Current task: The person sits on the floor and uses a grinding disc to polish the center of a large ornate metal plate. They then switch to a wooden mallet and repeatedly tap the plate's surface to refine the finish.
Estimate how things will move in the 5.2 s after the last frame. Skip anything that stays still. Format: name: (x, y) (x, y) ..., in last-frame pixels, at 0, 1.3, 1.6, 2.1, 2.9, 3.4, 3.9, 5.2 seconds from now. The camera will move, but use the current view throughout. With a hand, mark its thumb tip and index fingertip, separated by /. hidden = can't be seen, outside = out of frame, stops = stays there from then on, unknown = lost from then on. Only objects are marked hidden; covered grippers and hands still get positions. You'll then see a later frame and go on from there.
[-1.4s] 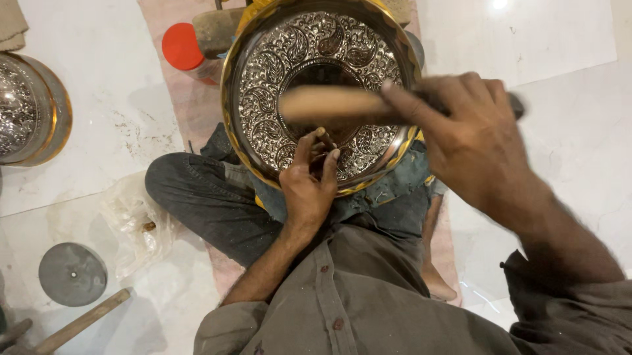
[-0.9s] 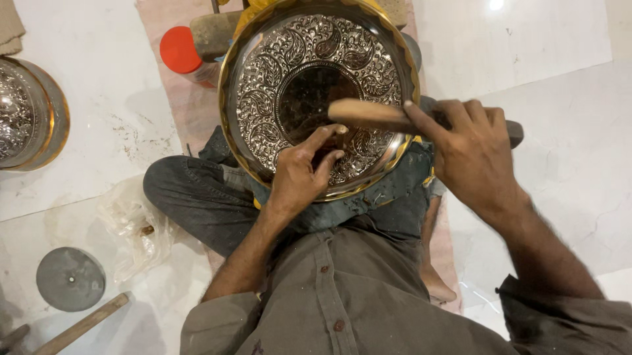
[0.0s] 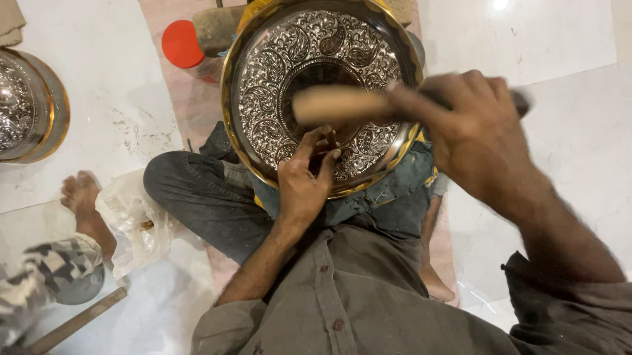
flat wooden mallet stick: (405, 105) (428, 98) (424, 122) (424, 119) (409, 112) (391, 90) (399, 105) (431, 68)
small metal chisel: (325, 144) (346, 139) (336, 142) (331, 145) (332, 141) (328, 140) (325, 145) (279, 131)
left hand: (334, 153)/(327, 129) (341, 151)/(354, 122) (340, 154)/(342, 125) (339, 156)/(336, 129) (332, 155)/(337, 126) (337, 152)/(329, 125) (334, 157)/(323, 132) (294, 136)/(278, 118)
right hand: (421, 115)/(391, 95) (445, 136)/(448, 88) (439, 136)/(415, 110) (437, 132)/(411, 106) (427, 130)/(404, 100) (427, 121)/(410, 74) (418, 115)/(387, 94) (409, 105)/(416, 78)

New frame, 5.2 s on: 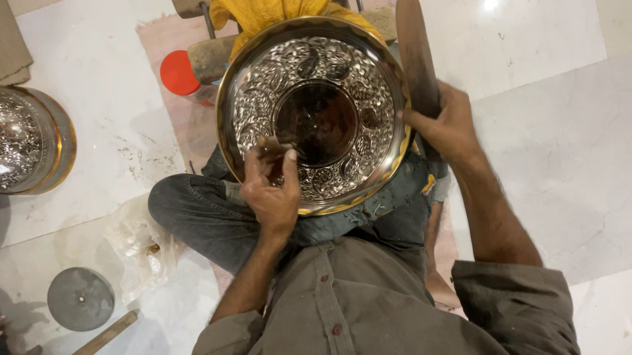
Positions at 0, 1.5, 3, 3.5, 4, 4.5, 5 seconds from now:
flat wooden mallet stick: (421, 79) (432, 134) (438, 154) (438, 166) (443, 163) (436, 189) (454, 215)
small metal chisel: (276, 150) (369, 132) (374, 136) (378, 140) (380, 140) (387, 155) (382, 165)
left hand: (291, 153)/(274, 137) (362, 144)/(385, 113) (364, 147)/(386, 125) (357, 147)/(391, 131) (365, 150)/(388, 127) (364, 155)/(396, 150) (352, 155)/(393, 162)
right hand: (402, 115)/(406, 89) (458, 171)/(451, 129) (457, 190)/(455, 149) (447, 203)/(456, 163) (451, 199)/(455, 158) (435, 218)/(449, 183) (436, 215)/(469, 197)

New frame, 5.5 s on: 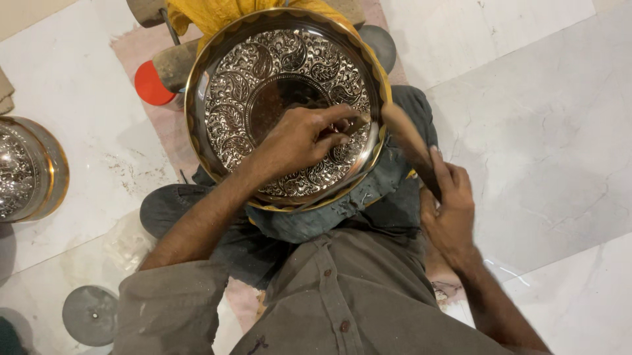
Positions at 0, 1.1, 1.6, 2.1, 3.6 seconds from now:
flat wooden mallet stick: (420, 156) (436, 169) (426, 129) (428, 137) (428, 165)
small metal chisel: (352, 127) (369, 143) (350, 125) (356, 129) (368, 139)
left hand: (345, 139)/(359, 115) (350, 145)/(371, 138) (344, 138)/(357, 112) (345, 142)/(362, 116) (343, 145)/(374, 132)
right hand: (427, 189)/(434, 150) (428, 194)/(442, 160) (452, 160)/(436, 120) (443, 168)/(441, 129) (434, 195)/(438, 156)

